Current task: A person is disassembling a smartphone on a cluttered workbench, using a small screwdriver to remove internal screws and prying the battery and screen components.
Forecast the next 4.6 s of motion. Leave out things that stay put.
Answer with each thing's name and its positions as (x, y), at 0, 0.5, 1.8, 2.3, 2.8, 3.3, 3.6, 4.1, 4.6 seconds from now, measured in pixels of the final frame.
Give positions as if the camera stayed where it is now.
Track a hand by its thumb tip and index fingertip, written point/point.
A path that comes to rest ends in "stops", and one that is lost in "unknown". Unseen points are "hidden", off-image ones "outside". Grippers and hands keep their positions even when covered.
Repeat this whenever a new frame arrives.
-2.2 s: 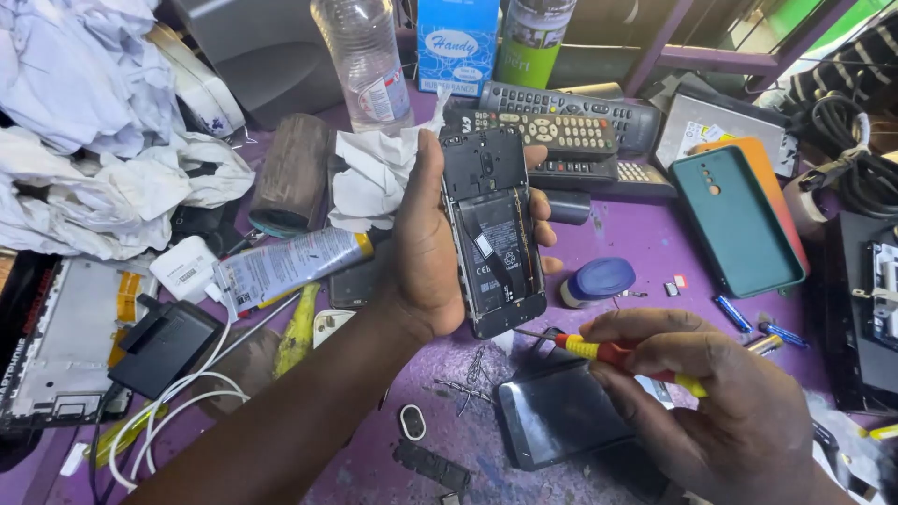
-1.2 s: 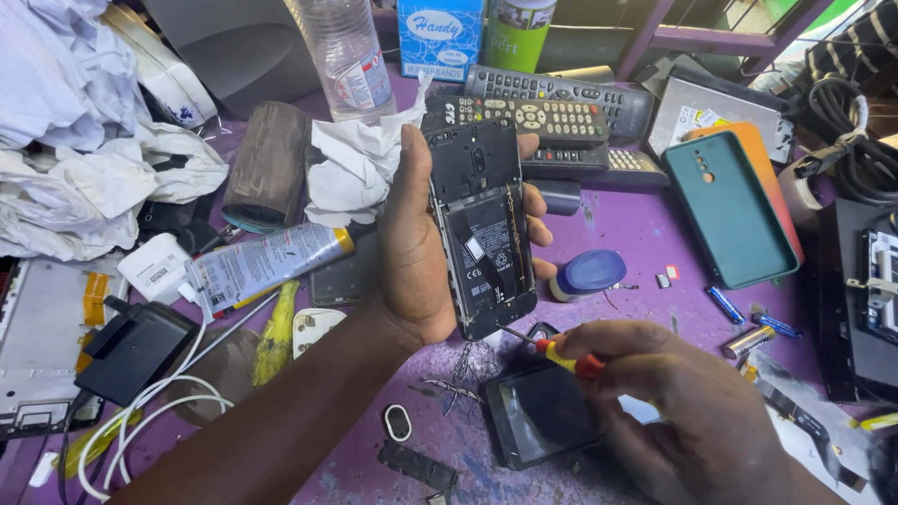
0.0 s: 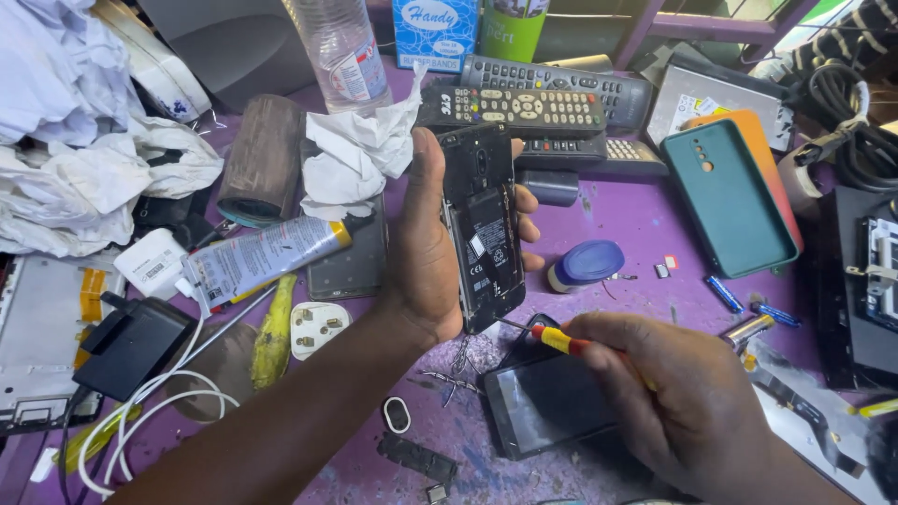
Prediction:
opened smartphone with black battery: (483, 227) (477, 226) (482, 229) (480, 226) (477, 225) (489, 233) (492, 236) (503, 244) (466, 225)
red and yellow screwdriver: (584, 348) (585, 351) (591, 345) (644, 363) (546, 335) (533, 346) (534, 343) (525, 356) (680, 302)
left hand: (414, 141)/(520, 150) (411, 140)/(516, 148) (417, 141)/(526, 152) (409, 136)/(523, 143) (387, 132)/(511, 133) (408, 144)/(518, 145) (422, 145)/(521, 155) (443, 149)/(533, 166) (466, 136)/(488, 149)
right hand: (594, 361)/(570, 333) (580, 379)/(571, 335) (594, 350)/(585, 334) (618, 366)/(632, 355) (537, 332)/(516, 319) (529, 338)/(518, 341) (530, 341)/(517, 338) (530, 346)/(528, 352) (634, 328)/(645, 331)

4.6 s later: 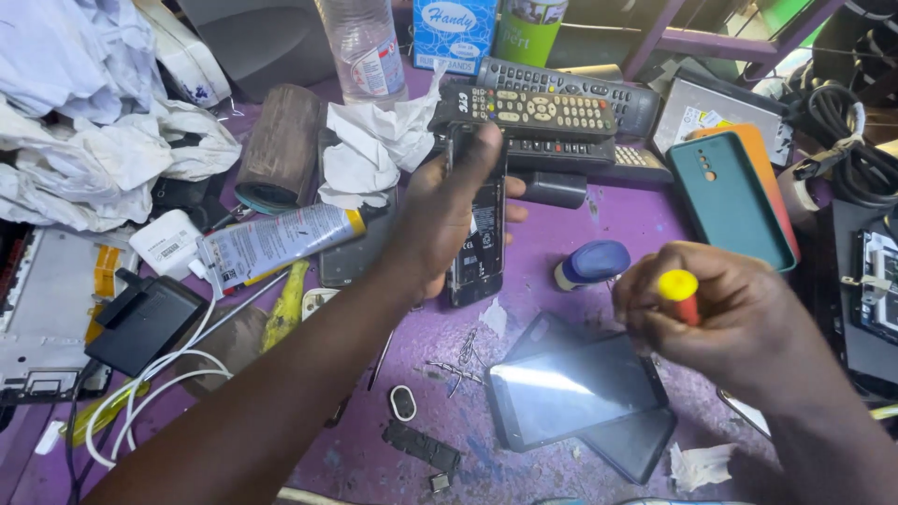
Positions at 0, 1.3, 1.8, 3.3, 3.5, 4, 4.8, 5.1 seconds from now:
opened smartphone with black battery: (480, 222) (456, 221) stops
red and yellow screwdriver: (683, 302) (685, 267) (682, 270) (747, 257) (730, 257) (716, 257) (652, 301) (634, 307)
smartphone with red battery: (577, 391) (625, 385) (638, 382) (592, 342) (590, 343) (581, 344) (575, 341) (574, 348)
left hand: (488, 134)/(503, 150) (611, 426)/(587, 365) (600, 430)/(597, 370) (585, 318)/(594, 333) (584, 312)/(599, 327) (583, 318)/(570, 336) (576, 320)/(591, 321) (579, 326)/(595, 329)
right hand: (638, 326)/(649, 327) (652, 286)/(635, 272) (640, 280)/(632, 281) (671, 271)/(689, 237) (664, 266)/(668, 256) (661, 268)/(661, 251) (603, 309)/(614, 285) (592, 319)/(600, 293)

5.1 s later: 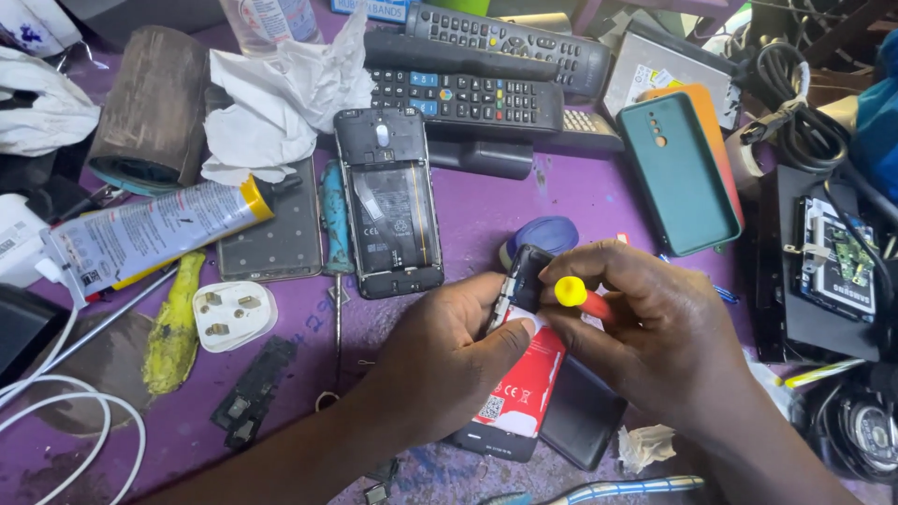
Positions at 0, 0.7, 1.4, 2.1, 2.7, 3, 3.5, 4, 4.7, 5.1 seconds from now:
red and yellow screwdriver: (588, 302) (618, 287) (737, 307) (666, 328) (653, 330) (655, 328) (654, 331) (652, 333) (676, 321) (689, 309)
left hand: (528, 325)/(546, 326) (533, 334)/(534, 340) (531, 324)/(529, 337) (521, 319)/(550, 320) (520, 318)/(540, 327) (520, 317)/(544, 320) (522, 322)/(550, 315) (522, 320)/(525, 338) (518, 328)/(541, 250) (533, 320)/(553, 310)
right hand: (542, 315)/(551, 286) (573, 309)/(564, 276) (680, 297)/(738, 266) (636, 333)/(652, 335) (624, 339)/(633, 314) (624, 340)/(631, 327) (616, 339)/(606, 338) (610, 339)/(605, 334) (640, 327)/(676, 301) (663, 303)/(716, 271)

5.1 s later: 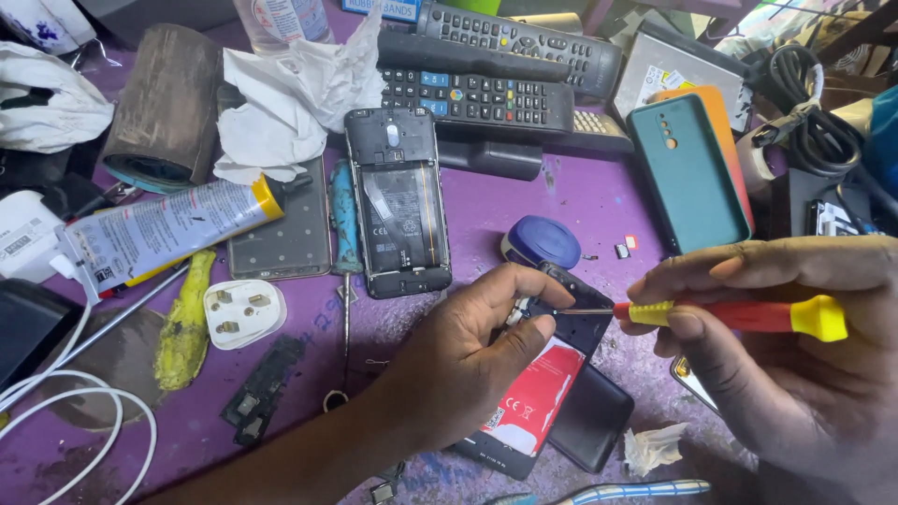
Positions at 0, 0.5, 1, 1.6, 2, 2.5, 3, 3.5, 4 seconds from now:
red and yellow screwdriver: (706, 316) (708, 319) (707, 320) (713, 318) (708, 317) (706, 323) (716, 321) (695, 332) (683, 332)
left hand: (546, 324)/(566, 314) (549, 323)/(562, 334) (552, 329)/(559, 336) (546, 324)/(565, 339) (547, 322)/(564, 338) (547, 319)/(563, 340) (544, 323)/(573, 318) (532, 328)/(539, 247) (530, 324)/(545, 246)
right hand: (679, 309)/(733, 279) (676, 321)/(735, 277) (677, 319)/(720, 282) (684, 316)/(739, 276) (679, 312)/(738, 273) (669, 317)/(700, 317) (686, 314)/(741, 282) (662, 334)/(697, 322) (641, 332)/(643, 336)

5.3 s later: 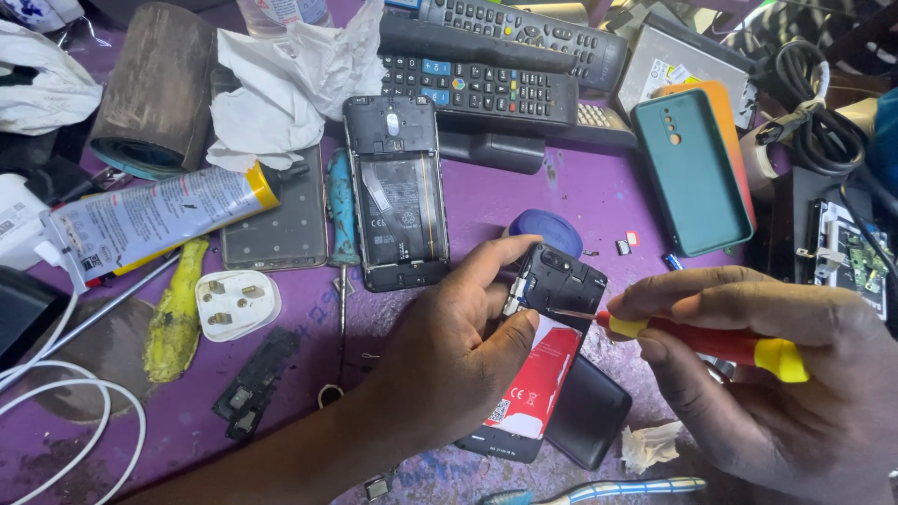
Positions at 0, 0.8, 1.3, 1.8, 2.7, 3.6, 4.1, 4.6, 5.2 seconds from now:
red and yellow screwdriver: (681, 334) (661, 330) (666, 326) (663, 326) (664, 326) (660, 320) (657, 322) (653, 329) (785, 350)
right hand: (648, 344)/(656, 335) (648, 342)/(641, 292) (628, 343)/(657, 277) (619, 338)/(659, 281) (613, 339)/(665, 304) (668, 318)/(676, 302) (665, 324)/(676, 313) (646, 336)/(706, 350) (774, 288)/(732, 310)

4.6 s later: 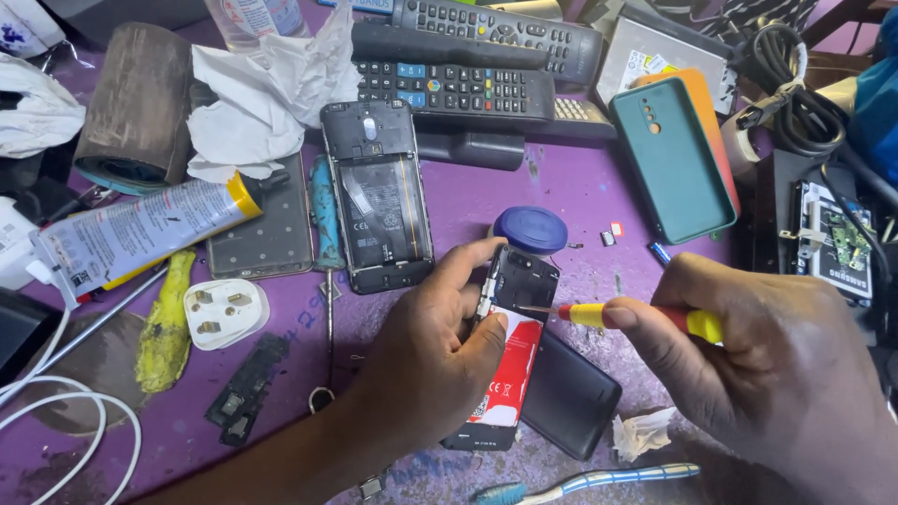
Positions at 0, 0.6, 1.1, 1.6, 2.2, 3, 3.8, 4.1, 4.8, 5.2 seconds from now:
red and yellow screwdriver: (627, 317) (750, 331) (651, 263) (646, 270) (684, 299) (690, 290) stops
smartphone with red battery: (505, 348) (513, 342) (513, 338) (513, 341) (555, 316) (569, 313) stops
left hand: (497, 321)/(512, 242) (506, 314)/(523, 251) (506, 305)/(532, 272) (506, 297)/(529, 260) (529, 349)/(546, 285) (545, 398)/(555, 282) (532, 412)/(559, 278) (518, 417)/(567, 279) (534, 415)/(547, 271) (526, 425)/(556, 271)
right hand: (620, 324)/(680, 335) (734, 269)/(701, 294) (596, 261)/(583, 280) (596, 261)/(616, 310) (623, 218)/(641, 264) (624, 207)/(655, 255) (625, 212)/(664, 259) (626, 210)/(657, 258) (621, 213)/(662, 255) (619, 213)/(653, 255)

